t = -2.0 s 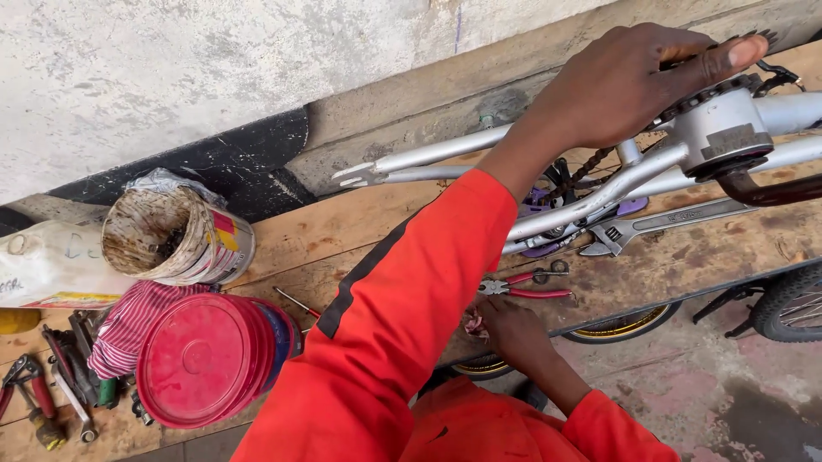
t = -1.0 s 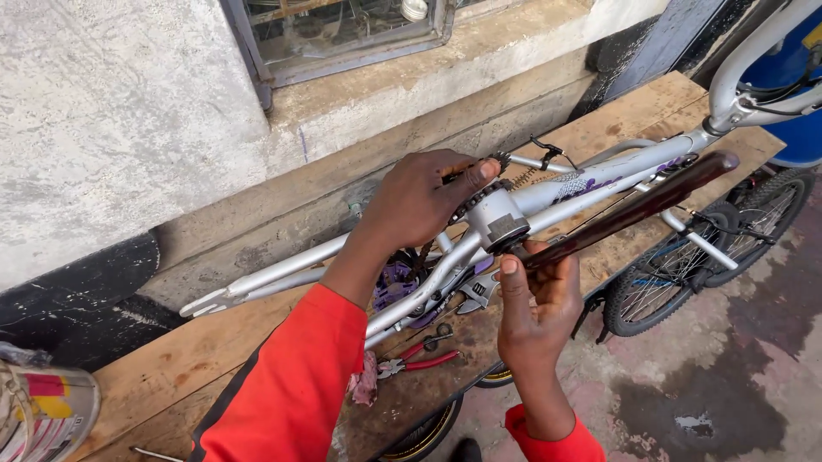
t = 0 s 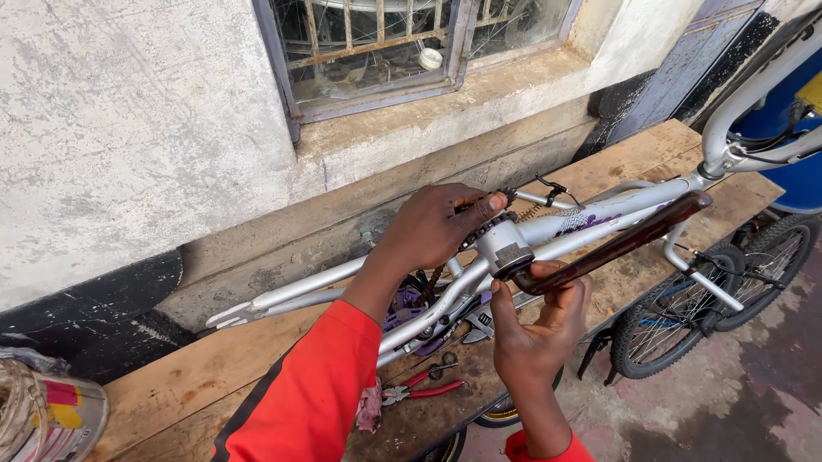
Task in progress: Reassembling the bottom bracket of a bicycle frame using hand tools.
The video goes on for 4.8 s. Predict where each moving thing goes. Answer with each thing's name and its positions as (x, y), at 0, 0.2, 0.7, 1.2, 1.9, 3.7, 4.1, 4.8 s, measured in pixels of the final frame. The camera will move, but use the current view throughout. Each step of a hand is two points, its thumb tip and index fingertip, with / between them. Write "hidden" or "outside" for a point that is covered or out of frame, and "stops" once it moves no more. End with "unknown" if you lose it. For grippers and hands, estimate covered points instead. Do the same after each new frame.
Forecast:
dark one-piece bicycle crank with sprocket: (584, 264) (588, 263) (587, 262) (586, 263) (586, 266) hidden (566, 280) (591, 267)
black folding hex key multi-tool: hidden hidden hidden hidden hidden hidden (432, 424) (506, 395)
right hand: (500, 279)/(531, 271) (512, 280)/(537, 269) (504, 279)/(537, 270) (506, 280)/(538, 270) (508, 282)/(547, 274) (293, 442)/(293, 453) (434, 425)/(413, 401) (515, 374)/(489, 371)

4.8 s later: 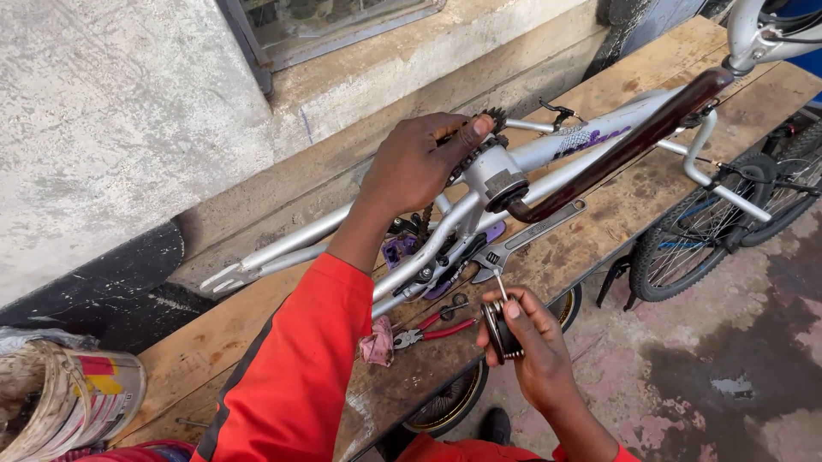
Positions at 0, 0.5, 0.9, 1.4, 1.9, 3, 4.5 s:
dark one-piece bicycle crank with sprocket: (581, 184) (585, 182) (584, 182) (582, 184) (585, 181) (523, 207) (554, 207)
black folding hex key multi-tool: (502, 327) (514, 277) (506, 272) (508, 277) (509, 275) (553, 232) (516, 292)
left hand: (484, 120)/(487, 132) (493, 110)/(489, 149) (494, 108)/(494, 136) (492, 108)/(491, 136) (495, 109)/(490, 139) (484, 115)/(482, 136) (489, 126)/(447, 167)
right hand: (509, 306)/(485, 306) (520, 257)/(497, 255) (524, 236)/(481, 245) (522, 237)/(483, 254) (520, 247)/(497, 265) (541, 217)/(536, 217) (510, 277)/(511, 256)

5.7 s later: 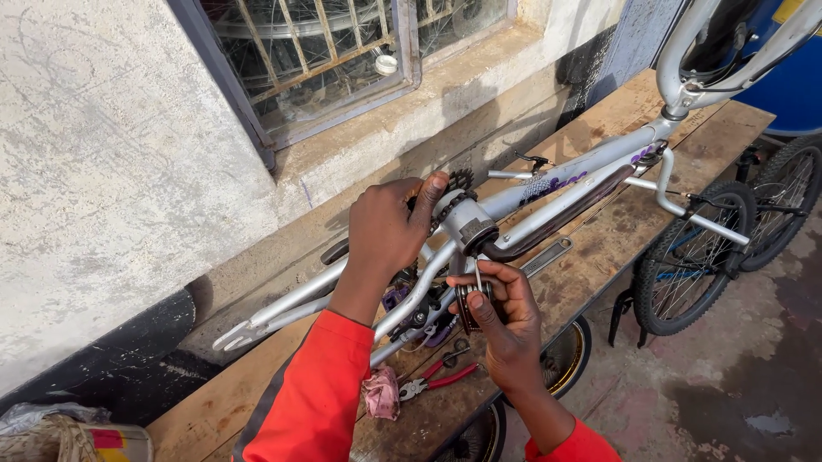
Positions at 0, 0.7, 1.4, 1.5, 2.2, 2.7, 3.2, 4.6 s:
dark one-piece bicycle crank with sprocket: (520, 245) (522, 249) (512, 253) (513, 251) (509, 247) (483, 244) (485, 266) (505, 253)
black folding hex key multi-tool: (473, 304) (487, 299) (483, 302) (484, 301) (477, 300) (468, 297) (532, 312) (498, 286)
left hand: (442, 178)/(421, 220) (452, 189)/(435, 188) (427, 241)/(438, 175) (400, 242)/(435, 175) (388, 147)/(379, 132) (415, 93)/(447, 94) (443, 148)/(458, 169) (406, 212)/(447, 169)
right hand: (476, 295)/(479, 267) (470, 296)/(470, 276) (467, 296)/(473, 274) (467, 297)/(474, 274) (462, 298)/(471, 273) (452, 288)/(462, 266) (520, 289)/(520, 273) (479, 280)/(471, 275)

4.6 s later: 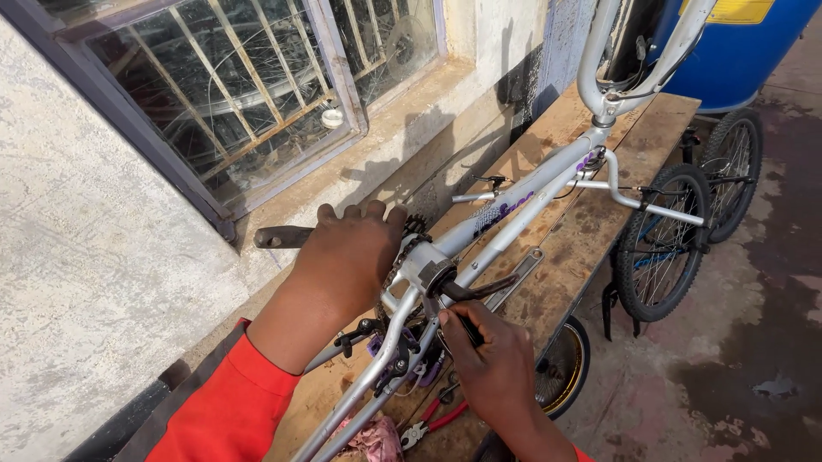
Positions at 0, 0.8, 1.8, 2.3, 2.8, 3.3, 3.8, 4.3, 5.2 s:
dark one-piece bicycle crank with sprocket: (466, 294) (455, 296) (451, 304) (452, 304) (451, 308) (433, 319) (449, 284) (477, 278) (468, 286)
black folding hex key multi-tool: (465, 329) (457, 333) (469, 364) (479, 320) (491, 320) (474, 303) (475, 359) (451, 353) (448, 349)
left hand: (363, 272)/(396, 222) (361, 230)/(366, 219) (412, 192)/(415, 211) (413, 194)/(424, 202) (416, 196)/(423, 203) (410, 190)/(412, 212) (383, 222)/(401, 231) (375, 232)/(394, 231) (366, 218)/(377, 261)
right hand: (445, 326)/(438, 321) (442, 324)/(440, 321) (455, 311)/(461, 342) (474, 292)/(465, 305) (468, 284)/(466, 304) (452, 297)/(457, 302) (463, 346)/(454, 339) (445, 324)/(436, 328) (443, 321)/(434, 326)

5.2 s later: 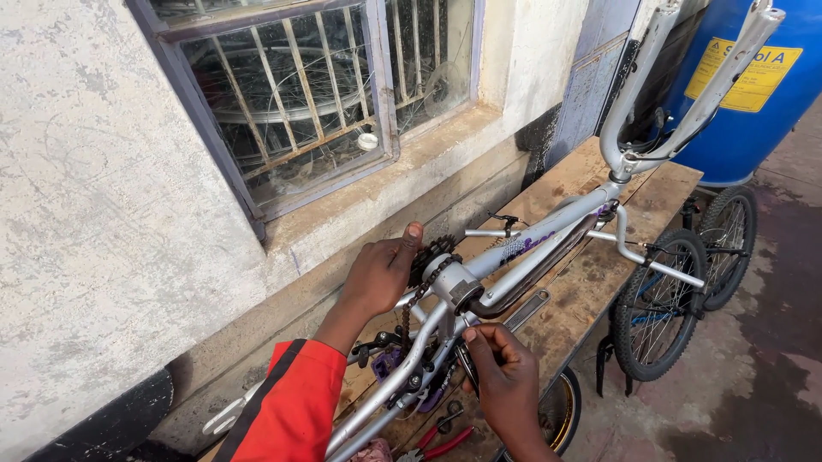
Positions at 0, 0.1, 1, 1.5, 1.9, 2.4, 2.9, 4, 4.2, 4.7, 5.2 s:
dark one-piece bicycle crank with sprocket: (501, 303) (500, 308) (493, 314) (486, 318) (465, 344) (472, 328) (475, 310) (501, 313) (499, 312) (490, 314) (486, 326)
black folding hex key multi-tool: (473, 363) (472, 363) (528, 332) (518, 320) (504, 320) (541, 330) (487, 364) (493, 361) (510, 362) (522, 331) (517, 326)
left hand: (417, 228)/(415, 271) (430, 235)/(401, 268) (426, 231)/(394, 191) (421, 229)/(426, 222) (452, 213)/(443, 234) (451, 222)/(434, 257) (453, 222)/(445, 260) (371, 269)/(366, 246) (365, 243)/(371, 208) (382, 229)/(377, 198) (392, 197)/(392, 177)
right hand: (471, 335)/(460, 340) (473, 335)/(461, 339) (508, 301)/(507, 322) (500, 301)/(502, 321) (482, 309)/(496, 326) (527, 304)/(518, 321) (481, 338)/(473, 347) (484, 338)/(478, 352) (499, 342)/(491, 348) (502, 300)/(506, 325) (497, 304)/(499, 324)

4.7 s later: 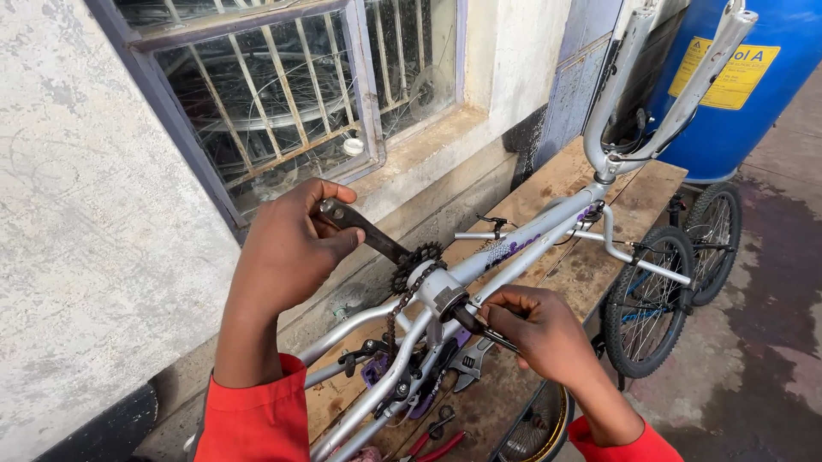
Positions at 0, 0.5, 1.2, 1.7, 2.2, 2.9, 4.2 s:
dark one-piece bicycle crank with sprocket: (470, 321) (467, 333) (485, 309) (481, 316) (461, 317) (458, 321) (462, 312)
black folding hex key multi-tool: (503, 336) (498, 331) (522, 339) (522, 351) (494, 325) (495, 324) (491, 335)
left hand: (359, 237)/(354, 206) (369, 204)/(370, 184) (420, 234)/(377, 259) (415, 249)/(376, 293) (367, 258)/(342, 278) (364, 258)/(348, 275) (384, 223)/(420, 241)
right hand: (483, 306)/(488, 331) (478, 310)/(481, 330) (508, 307)/(494, 320) (495, 344)/(488, 337) (471, 310)/(471, 323) (474, 312)/(471, 322) (471, 312)/(466, 328)

